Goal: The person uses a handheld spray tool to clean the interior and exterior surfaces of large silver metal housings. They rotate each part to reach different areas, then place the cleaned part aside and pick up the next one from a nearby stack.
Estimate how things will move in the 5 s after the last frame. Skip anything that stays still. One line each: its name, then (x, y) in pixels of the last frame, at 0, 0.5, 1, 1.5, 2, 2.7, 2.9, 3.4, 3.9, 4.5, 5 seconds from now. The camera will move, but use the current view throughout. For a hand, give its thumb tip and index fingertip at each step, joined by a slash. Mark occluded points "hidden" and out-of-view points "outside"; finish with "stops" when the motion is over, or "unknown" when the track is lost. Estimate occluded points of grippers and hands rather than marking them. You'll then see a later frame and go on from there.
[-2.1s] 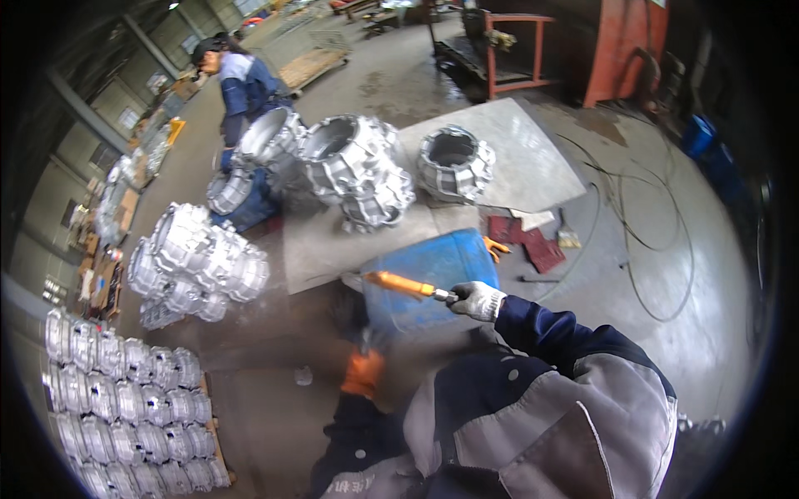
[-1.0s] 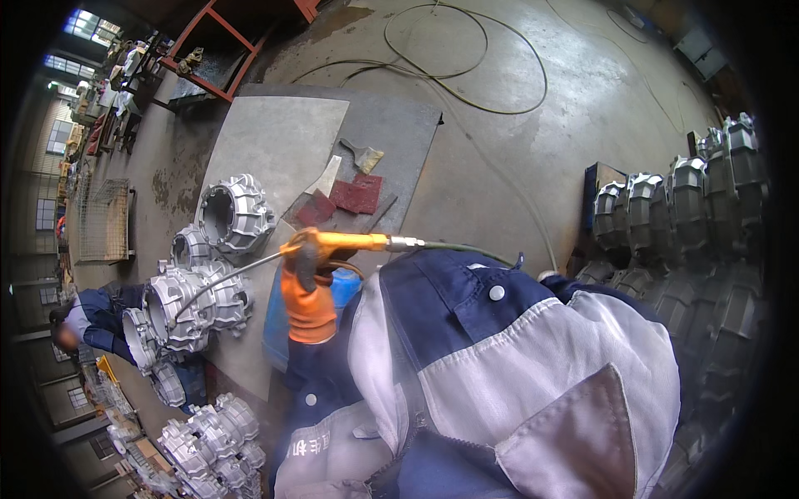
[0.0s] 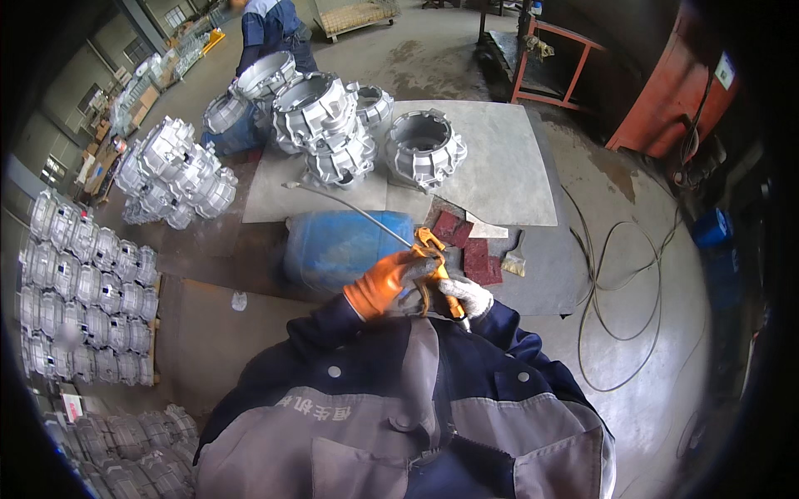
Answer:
orange spray gun with long nozzle: (433, 253) (517, 220) (490, 250) (498, 264) (470, 209) (378, 190) (369, 195) (365, 202) (385, 199) (463, 227) (478, 267)
silver metal housing: (312, 112) (312, 112) (310, 108) (313, 113) (329, 193) (343, 227) (343, 229) (342, 228) (343, 234) stops
left hand: (418, 277)/(439, 262) (356, 170)/(369, 170) (337, 108)/(336, 107) (332, 121)/(324, 115) (335, 221)/(329, 216) (358, 259)/(355, 248) (359, 255)/(355, 249) (359, 253)/(356, 250) (356, 267)/(350, 260) (358, 251)/(352, 248) (353, 260)/(346, 257)
right hand: (440, 280)/(424, 277) (526, 226)/(501, 227) (505, 249)/(481, 252) (507, 270)/(477, 272) (485, 205)/(460, 208) (378, 166)/(383, 198) (366, 178)/(380, 207) (360, 200)/(371, 216) (375, 197)/(386, 216) (461, 217)/(458, 242) (486, 265)/(476, 289)

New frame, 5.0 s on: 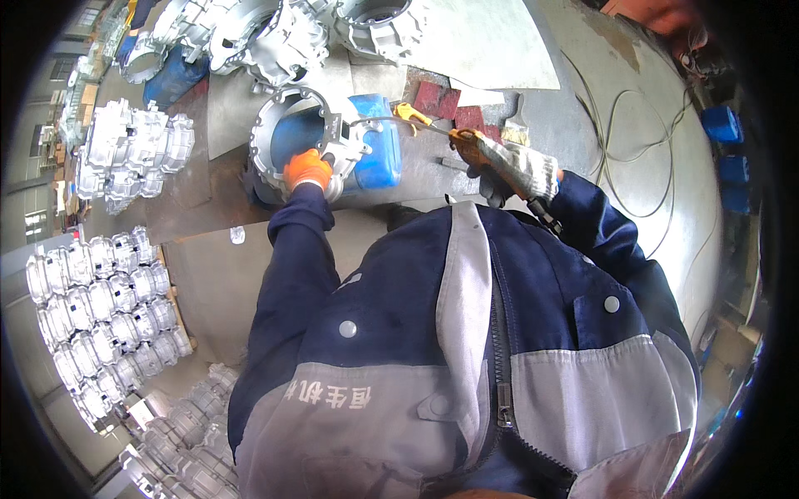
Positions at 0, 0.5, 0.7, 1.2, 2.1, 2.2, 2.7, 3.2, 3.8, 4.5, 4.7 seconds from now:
orange spray gun with long nozzle: (472, 146) (485, 156) (478, 160) (465, 163) (470, 167) (468, 166) (468, 163) (472, 164) (471, 164) (474, 176) (472, 175)
right hand: (483, 143)/(475, 173) (496, 145)/(471, 152) (490, 150)/(466, 160) (478, 152)/(454, 162) (484, 153)/(463, 165) (483, 152)/(461, 164) (482, 150)/(461, 163) (487, 150)/(462, 163) (484, 149)/(463, 160) (485, 159)/(468, 170) (483, 160)/(467, 172)

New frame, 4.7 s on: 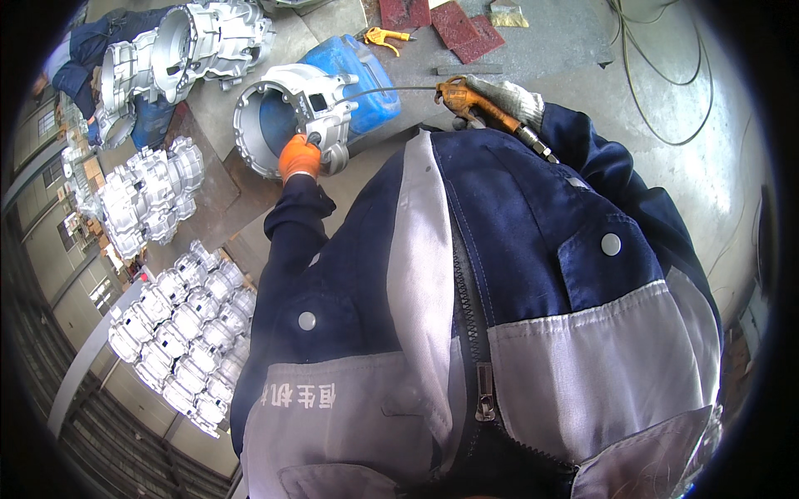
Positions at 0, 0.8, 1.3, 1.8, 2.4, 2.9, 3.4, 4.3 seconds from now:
orange spray gun with long nozzle: (463, 97) (465, 83) (453, 89) (470, 77) (472, 96) (466, 94) (463, 74) (458, 97)
left hand: (313, 140)/(308, 141) (313, 131)/(306, 134) (311, 142)/(299, 146) (307, 150)/(297, 155) (315, 138)/(301, 139) (307, 165)/(295, 160) (314, 119)/(302, 125) (325, 126)/(317, 129)
right hand: (469, 77)/(457, 94) (475, 64)/(456, 86) (460, 69)/(444, 89) (477, 57)/(459, 81) (479, 76)/(464, 95) (472, 70)/(456, 92) (468, 58)/(458, 89) (462, 82)/(456, 105)

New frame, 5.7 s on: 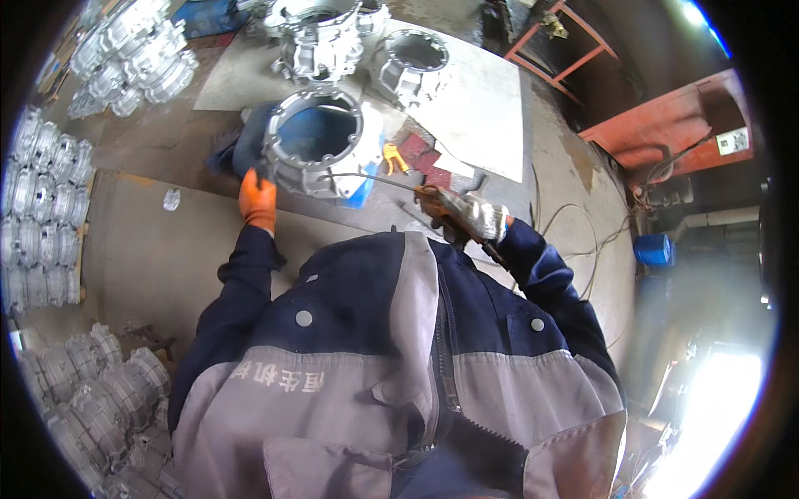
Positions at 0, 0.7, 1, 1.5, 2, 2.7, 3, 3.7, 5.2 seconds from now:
orange spray gun with long nozzle: (438, 203) (512, 206) (477, 172) (446, 146) (441, 209) (389, 127) (384, 120) (375, 134) (351, 215)
silver metal housing: (316, 141) (328, 125) (285, 118) (282, 116) (276, 115) (275, 112) (278, 112) (278, 113) (271, 113)
left hand: (266, 180)/(261, 173) (325, 124)/(323, 121) (244, 114)/(247, 106) (241, 98)/(247, 105) (251, 61)/(251, 56) (271, 58)/(257, 54) (269, 61)/(258, 54) (263, 57)/(251, 66) (275, 57)/(259, 61)
right hand: (441, 194)/(426, 210) (534, 204)/(503, 189) (497, 170)/(469, 164) (471, 145)/(434, 148) (455, 194)/(428, 197) (400, 111)/(375, 131) (394, 105)/(372, 126) (380, 120)/(366, 147) (359, 205)/(344, 234)

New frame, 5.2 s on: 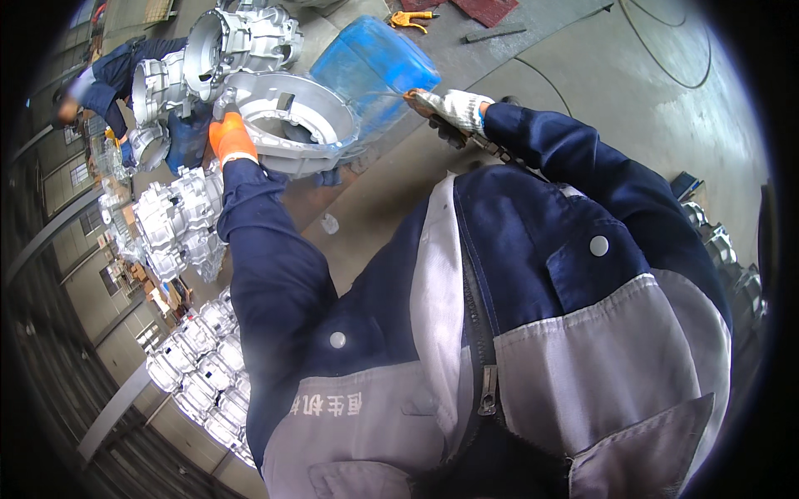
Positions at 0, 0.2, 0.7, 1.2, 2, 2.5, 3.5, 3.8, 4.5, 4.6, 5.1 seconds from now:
orange spray gun with long nozzle: (423, 106) (437, 118) (455, 134) (471, 137) (363, 80) (367, 48) (402, 29) (393, 29) (375, 19) (382, 18) (387, 25)
left hand: (230, 107)/(230, 120) (231, 105)/(229, 118) (232, 103)/(228, 119) (231, 103)/(228, 118) (221, 110)/(231, 123) (250, 124)/(234, 122) (247, 140)/(229, 127) stops
right hand: (417, 93)/(439, 125) (434, 111)/(452, 142) (457, 132)/(473, 158) (481, 136)/(486, 166) (367, 76)/(397, 107) (348, 41)/(379, 63) (395, 10)/(390, 29) (387, 7)/(382, 27) outside/(364, 18) outside/(369, 21) (381, 6)/(379, 28)

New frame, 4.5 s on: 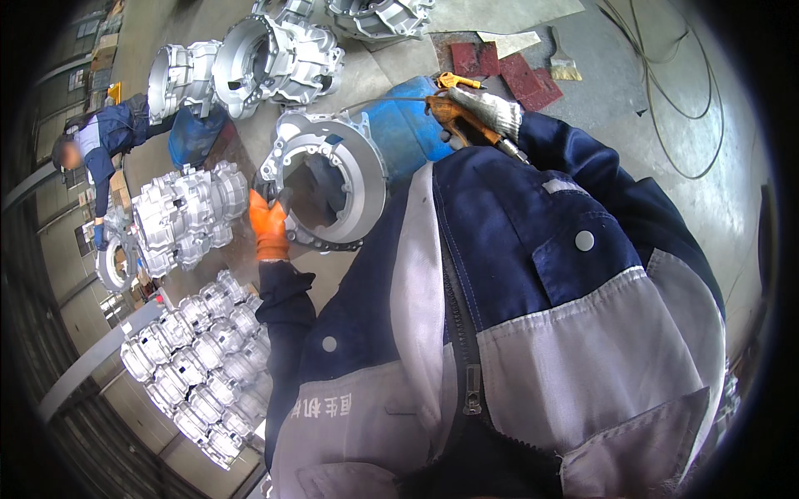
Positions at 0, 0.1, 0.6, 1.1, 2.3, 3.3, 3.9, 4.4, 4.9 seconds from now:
orange spray gun with long nozzle: (447, 111) (454, 111) (454, 116) (451, 117) (434, 112) (469, 136) (466, 124) (411, 109) (504, 143)
left hand: (287, 193)/(269, 172) (289, 194)/(268, 172) (288, 193)/(267, 171) (287, 193)/(268, 172) (282, 189)/(267, 173) (280, 189)/(265, 174) (279, 190)/(264, 176) (256, 184)/(264, 185) (275, 179)/(265, 175)
right hand: (452, 88)/(434, 103) (456, 89)/(438, 106) (455, 96)/(445, 115) (452, 96)/(439, 113) (446, 92)/(429, 107) (460, 115)/(450, 133) (462, 105)/(453, 126) (419, 83)/(405, 114) (505, 116)/(508, 156)

